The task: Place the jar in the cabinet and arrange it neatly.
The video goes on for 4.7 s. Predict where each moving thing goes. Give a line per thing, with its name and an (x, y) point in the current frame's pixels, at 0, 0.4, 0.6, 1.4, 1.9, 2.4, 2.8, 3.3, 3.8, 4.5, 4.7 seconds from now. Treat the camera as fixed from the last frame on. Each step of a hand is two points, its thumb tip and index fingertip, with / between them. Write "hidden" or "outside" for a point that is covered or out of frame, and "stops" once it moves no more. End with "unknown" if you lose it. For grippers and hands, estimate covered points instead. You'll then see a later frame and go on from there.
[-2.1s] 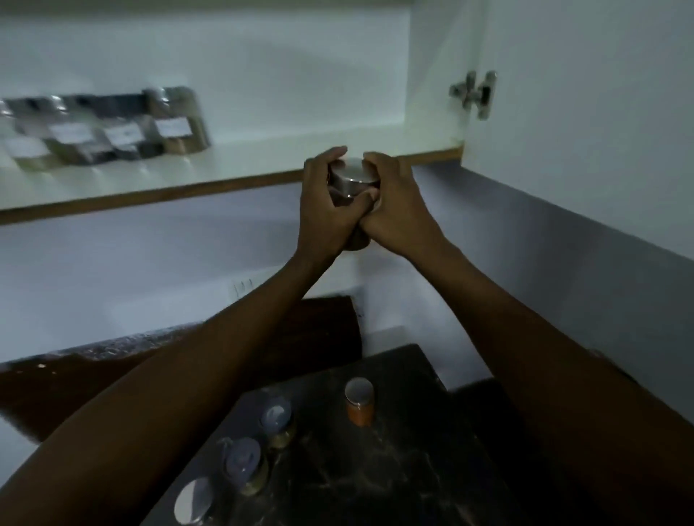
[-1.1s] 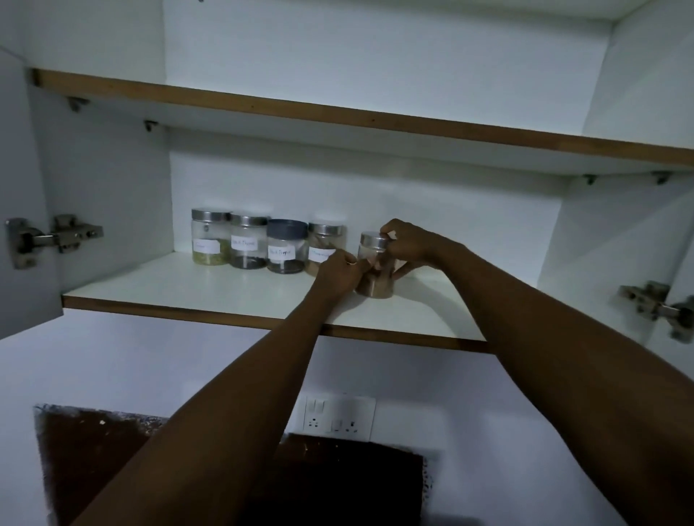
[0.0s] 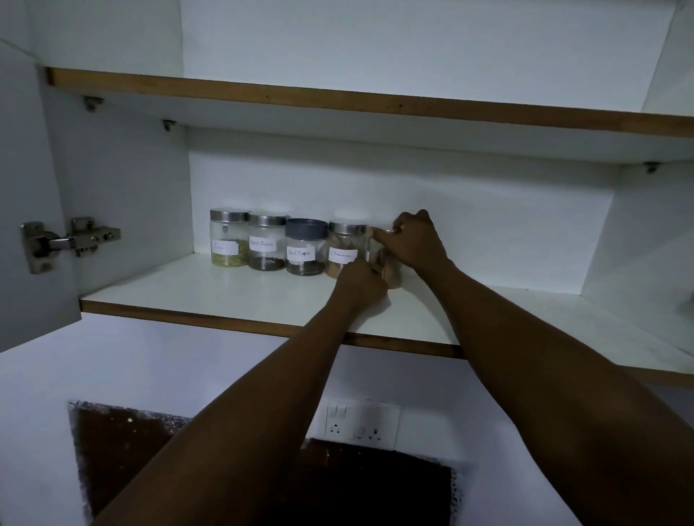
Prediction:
left hand: (379, 283)/(375, 284) (378, 283)/(373, 286) (377, 283)/(374, 288) (371, 279)/(371, 274) (369, 281)/(378, 283) (374, 291)/(386, 285) (375, 279)/(377, 283) (401, 303)/(387, 319) outside outside outside
right hand: (370, 230)/(397, 239) (376, 233)/(408, 221) (384, 237)/(407, 230) (382, 251)/(402, 238) (389, 261)/(402, 245) (392, 268)/(402, 248) (394, 267)/(404, 250) (423, 305)/(428, 296) outside/(355, 505) outside outside

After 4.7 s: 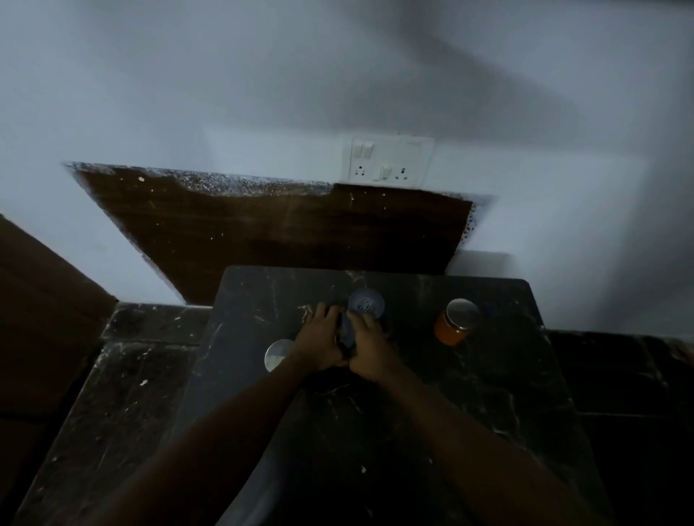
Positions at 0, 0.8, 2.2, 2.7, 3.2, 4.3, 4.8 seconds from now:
grey-lidded jar of coriander powder: (346, 335) (443, 21) outside outside outside outside outside
left hand: (351, 351)/(343, 311) (457, 70)/outside outside outside outside outside outside
right hand: (342, 358)/(350, 310) (407, 76)/outside outside outside outside outside outside

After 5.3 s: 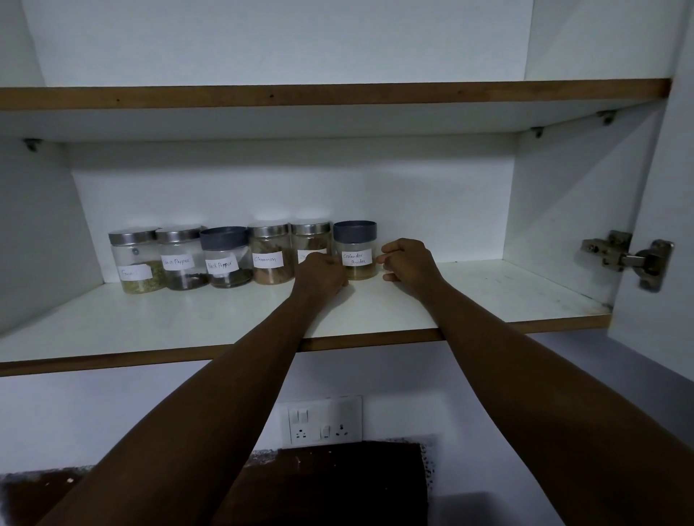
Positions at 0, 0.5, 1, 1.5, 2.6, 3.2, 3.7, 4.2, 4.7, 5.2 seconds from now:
steel-lidded jar of cloves: hidden hidden hidden outside outside outside (214, 350) (389, 267) (417, 258) (419, 254)
left hand: (336, 274)/(342, 279) (332, 275)/(340, 280) (331, 269)/(332, 281) (340, 336)/(342, 346) outside (284, 427)/(288, 370) (358, 278)/(346, 207) (403, 257)/(371, 217) (399, 265)/(375, 232) (388, 268)/(375, 262)
right hand: (384, 260)/(382, 252) (381, 258)/(377, 254) (406, 261)/(404, 264) (362, 330)/(351, 335) outside (270, 391)/(263, 379) (320, 253)/(334, 249) (362, 241)/(389, 246) (393, 234)/(395, 219) (383, 235)/(403, 232)

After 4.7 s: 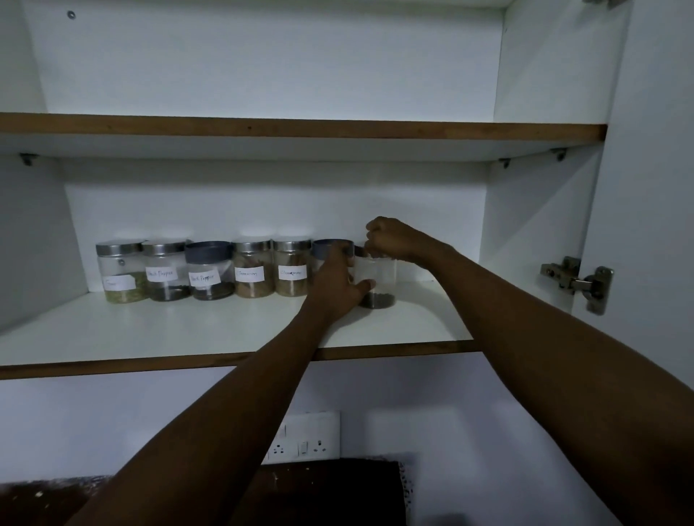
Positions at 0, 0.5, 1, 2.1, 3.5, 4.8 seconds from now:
steel-lidded jar of cloves: (375, 277) (376, 274) (373, 269) (370, 264) hidden (367, 254)
left hand: (373, 282)/(352, 250) (363, 285)/(351, 279) (356, 287)/(356, 287) (378, 303)/(383, 283) (410, 444)/(408, 402) outside
right hand: (367, 253)/(371, 239) (359, 253)/(379, 251) (364, 251)/(379, 242) (370, 247)/(374, 235) (417, 452)/(408, 432) outside

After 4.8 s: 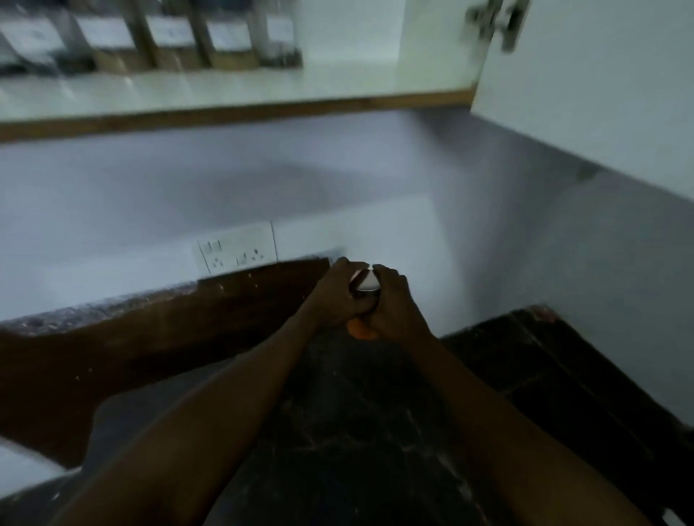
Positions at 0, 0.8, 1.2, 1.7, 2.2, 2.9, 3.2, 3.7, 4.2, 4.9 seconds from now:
steel-lidded jar of orange-red powder: (364, 305) (326, 22) (328, 23) (333, 28) (330, 29) (328, 31) (328, 29) (327, 24) stops
left hand: (374, 302)/(366, 269) outside outside/(307, 13) (312, 53)/(303, 42) (336, 53)/(306, 30) (341, 70)/(307, 34) (341, 70)/(302, 34) (337, 61)/(299, 47) (311, 54)/(307, 58) (314, 65)/(317, 67)
right hand: (356, 305)/(373, 278) (311, 8)/outside (307, 10)/outside (314, 12)/outside outside (316, 2)/outside (330, 17)/outside (330, 47)/(348, 32) (352, 55)/(354, 43) (361, 45)/(352, 52)

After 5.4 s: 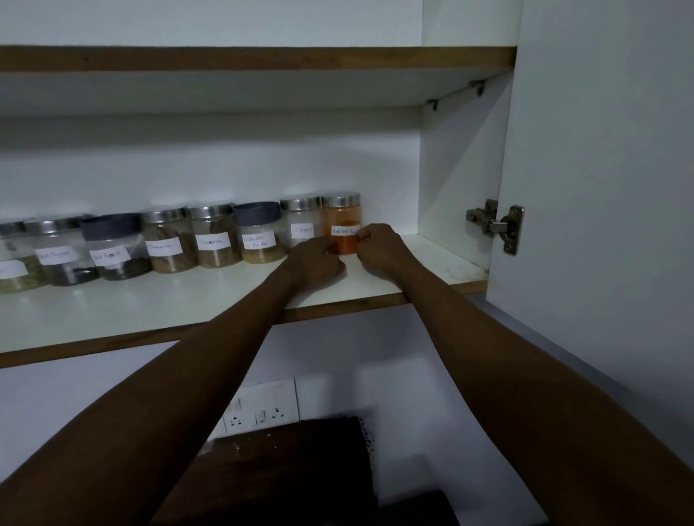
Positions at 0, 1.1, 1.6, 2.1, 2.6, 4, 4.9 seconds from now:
grey-lidded jar of tan powder: hidden hidden outside outside outside (302, 252) (373, 225)
left hand: (339, 265)/(339, 257) (349, 264)/(340, 259) (298, 346)/(290, 305) outside outside (278, 206)/(296, 214) (365, 243)/(362, 234)
right hand: (357, 246)/(355, 241) (337, 253)/(350, 252) (298, 356)/(282, 335) outside outside (302, 240)/(326, 198) (392, 235)/(406, 218)

